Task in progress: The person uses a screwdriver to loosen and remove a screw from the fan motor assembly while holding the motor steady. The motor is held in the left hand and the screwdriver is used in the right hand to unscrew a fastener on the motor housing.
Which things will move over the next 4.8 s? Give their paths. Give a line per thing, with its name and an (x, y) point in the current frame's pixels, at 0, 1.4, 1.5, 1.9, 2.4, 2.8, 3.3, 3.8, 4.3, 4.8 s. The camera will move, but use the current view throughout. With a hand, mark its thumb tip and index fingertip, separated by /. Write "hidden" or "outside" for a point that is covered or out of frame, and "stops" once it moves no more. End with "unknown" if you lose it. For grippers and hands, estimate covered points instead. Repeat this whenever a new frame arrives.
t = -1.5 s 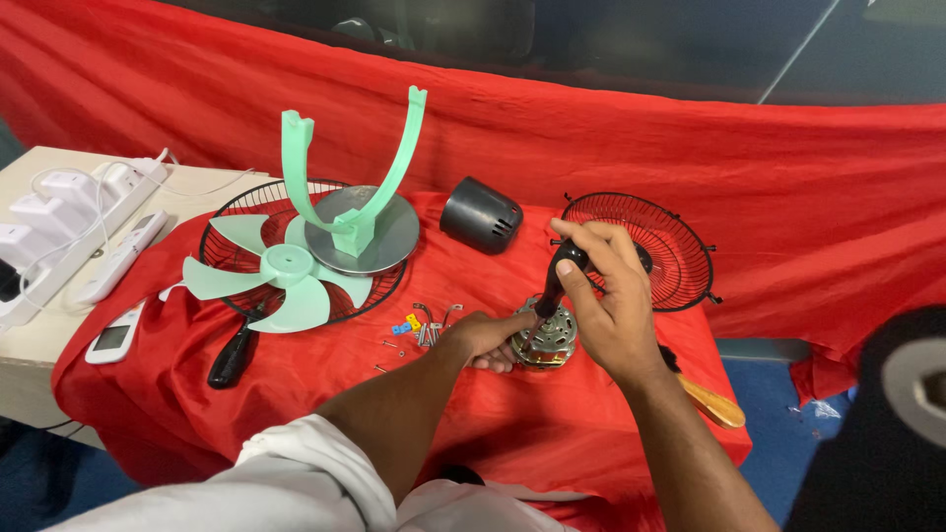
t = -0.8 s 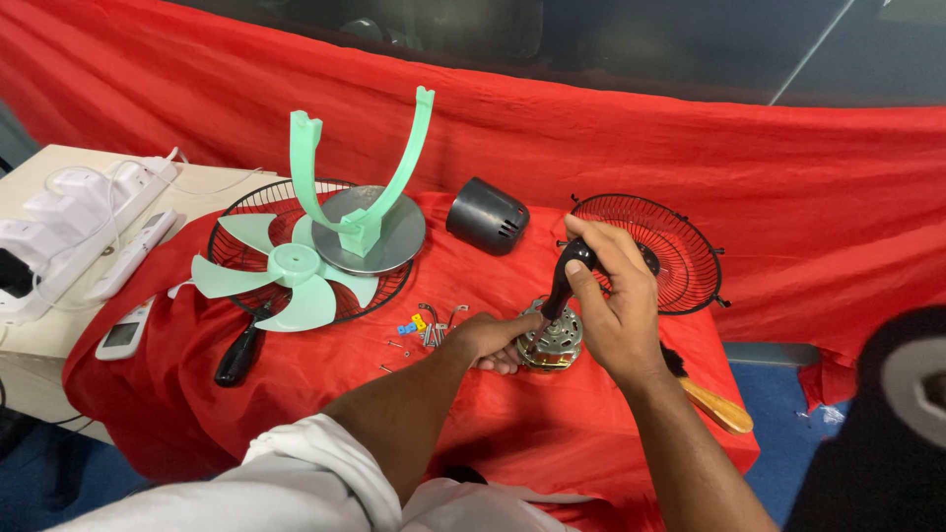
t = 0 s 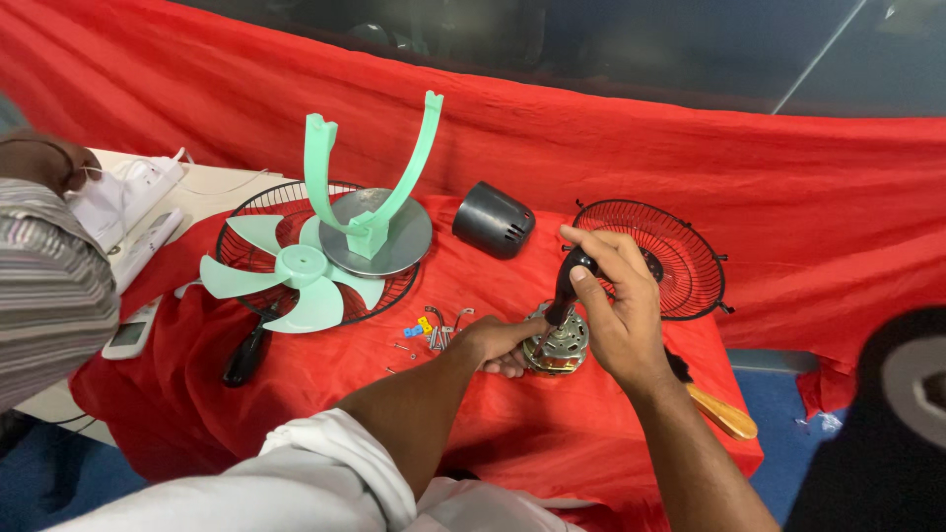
black-handled screwdriver: (566, 294) (551, 297) (549, 296) (554, 296) (556, 294) (548, 296) (564, 307) (562, 316) (553, 311) (551, 306)
left hand: (548, 321)/(529, 361) (549, 321)/(525, 361) (551, 322)/(524, 363) (546, 319)/(527, 359) (546, 325)/(521, 364) (547, 329)/(521, 364) (545, 327)/(518, 361) (537, 335)/(512, 370) stops
right hand: (576, 270)/(567, 232) (560, 276)/(545, 236) (556, 275)/(542, 237) (547, 277)/(551, 247) (570, 279)/(570, 241) (576, 278)/(570, 240) (573, 289)/(581, 255) (572, 302)/(573, 260) (565, 302)/(559, 253) (558, 300)/(561, 254)

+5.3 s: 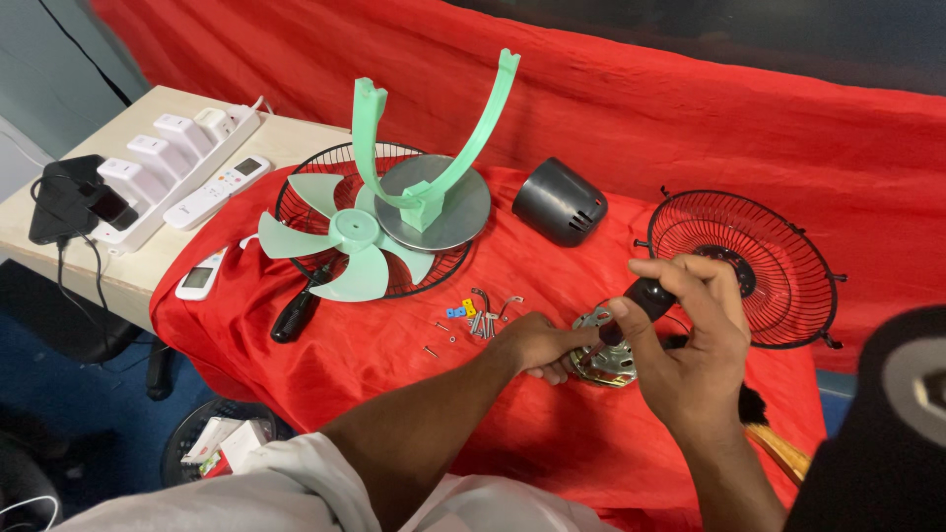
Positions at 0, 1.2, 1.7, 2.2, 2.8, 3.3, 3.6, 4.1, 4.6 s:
right hand: (615, 301)/(639, 264) (628, 300)/(637, 258) (638, 298)/(639, 242) (640, 291)/(642, 246) (621, 291)/(635, 259) (643, 309)/(637, 264) (639, 314)/(646, 265) (655, 320)/(659, 275) (664, 327)/(665, 272)

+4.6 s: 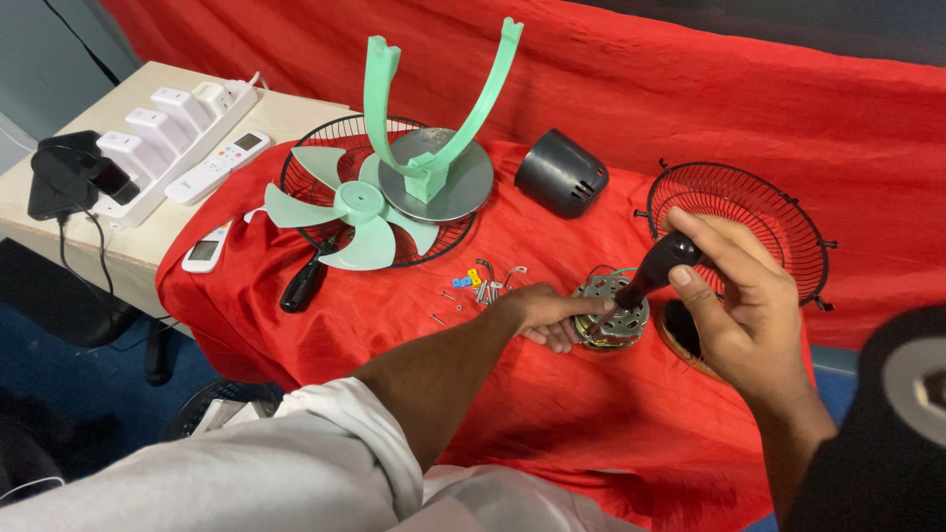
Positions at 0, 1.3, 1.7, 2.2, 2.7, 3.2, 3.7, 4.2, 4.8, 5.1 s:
black-handled screwdriver: (645, 282) (714, 293) (749, 302) (731, 306) (739, 302) (742, 298) (734, 304) (746, 293) stops
metal fan motor: (610, 312) (648, 303) (670, 311) (664, 313) (664, 314) (665, 314) (659, 316) (664, 312) stops
left hand: (607, 306)/(572, 340) (655, 308)/(634, 331) (679, 318)/(665, 335) (675, 318)/(654, 335) (673, 324)/(641, 321) (675, 323)/(624, 289) (670, 324)/(657, 329) (663, 327)/(626, 253) (664, 339)/(681, 296) (669, 349)/(684, 300)
right hand: (675, 275)/(676, 220) (744, 281)/(748, 232) (786, 292)/(794, 249) (740, 293)/(764, 254) (756, 282)/(778, 243) (770, 278)/(782, 234) (742, 279)/(772, 252) (770, 283)/(785, 224) (756, 281)/(782, 247) (752, 278)/(770, 239)

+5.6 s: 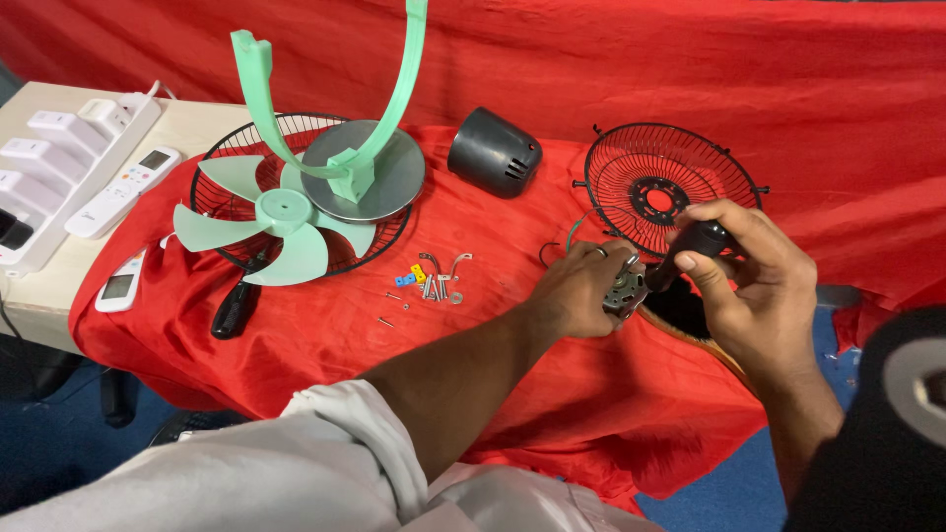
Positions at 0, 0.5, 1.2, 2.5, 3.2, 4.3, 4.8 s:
black-handled screwdriver: (673, 263) (670, 265) (680, 261) (765, 324) (741, 346) (697, 338) (657, 342)
metal fan motor: (619, 288) (618, 290) (621, 286) (611, 289) (603, 293) (590, 297) (590, 297)
left hand: (618, 324)/(633, 265) (618, 318)/(632, 266) (617, 315)/(624, 255) (604, 335)/(623, 253) (604, 330)/(611, 262) (446, 309)/(429, 272) (416, 312)/(411, 290)
right hand: (678, 257)/(693, 214) (680, 262)/(679, 217) (680, 252)/(699, 201) (810, 313)/(866, 285) (767, 324)/(805, 300) (715, 315)/(751, 291) (671, 318)/(707, 296)

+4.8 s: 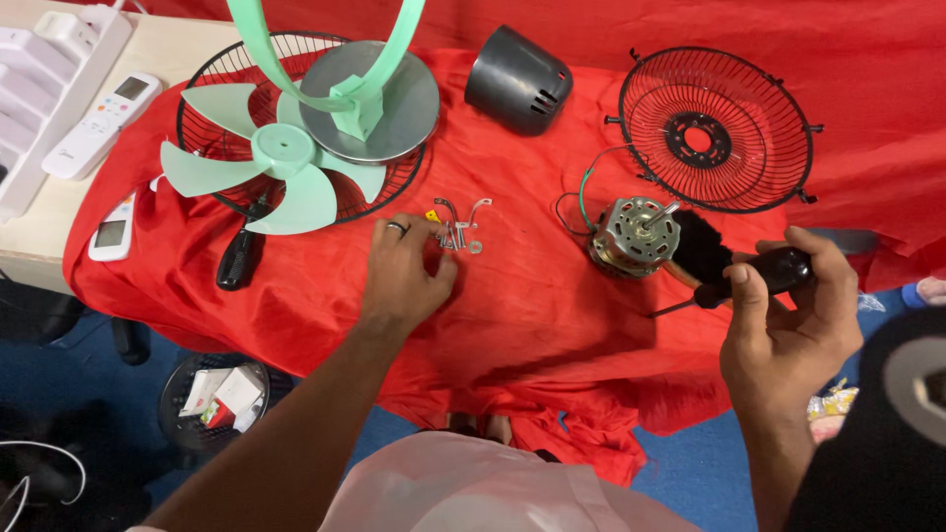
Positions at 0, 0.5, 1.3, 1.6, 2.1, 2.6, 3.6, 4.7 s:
left hand: (446, 254)/(441, 230) (460, 248)/(458, 227) (455, 253)/(459, 230) (453, 243)/(457, 228) (453, 236)/(451, 223) (424, 248)/(428, 223) (435, 238)/(430, 230) (596, 244)/(589, 232)
right hand: (743, 264)/(790, 241) (724, 270)/(771, 248) (741, 274)/(793, 249) (745, 275)/(799, 251) (743, 271)/(792, 236) (735, 267)/(780, 233) (740, 267)/(788, 233) (750, 267)/(799, 236)

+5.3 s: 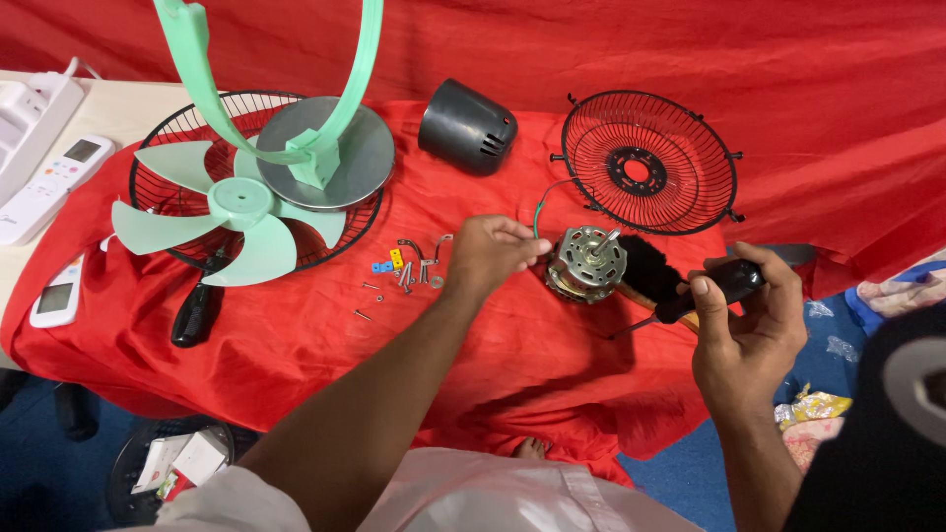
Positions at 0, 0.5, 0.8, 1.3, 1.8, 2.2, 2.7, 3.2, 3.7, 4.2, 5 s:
left hand: (545, 244)/(534, 240) (408, 273)/(416, 260) (397, 303)/(389, 270) (399, 295)/(388, 282) (407, 282)/(401, 273) (396, 280)/(392, 269) (397, 282)/(393, 274) (387, 270)/(384, 268) (506, 289)/(499, 285) (535, 278)/(534, 275) (527, 268)/(528, 261)
right hand: (698, 279)/(738, 254) (685, 276)/(724, 241) (679, 273)/(714, 238) (682, 274)/(718, 240) (684, 276)/(722, 242) (686, 274)/(723, 241) (679, 273)/(715, 237) (687, 272)/(726, 237) stops

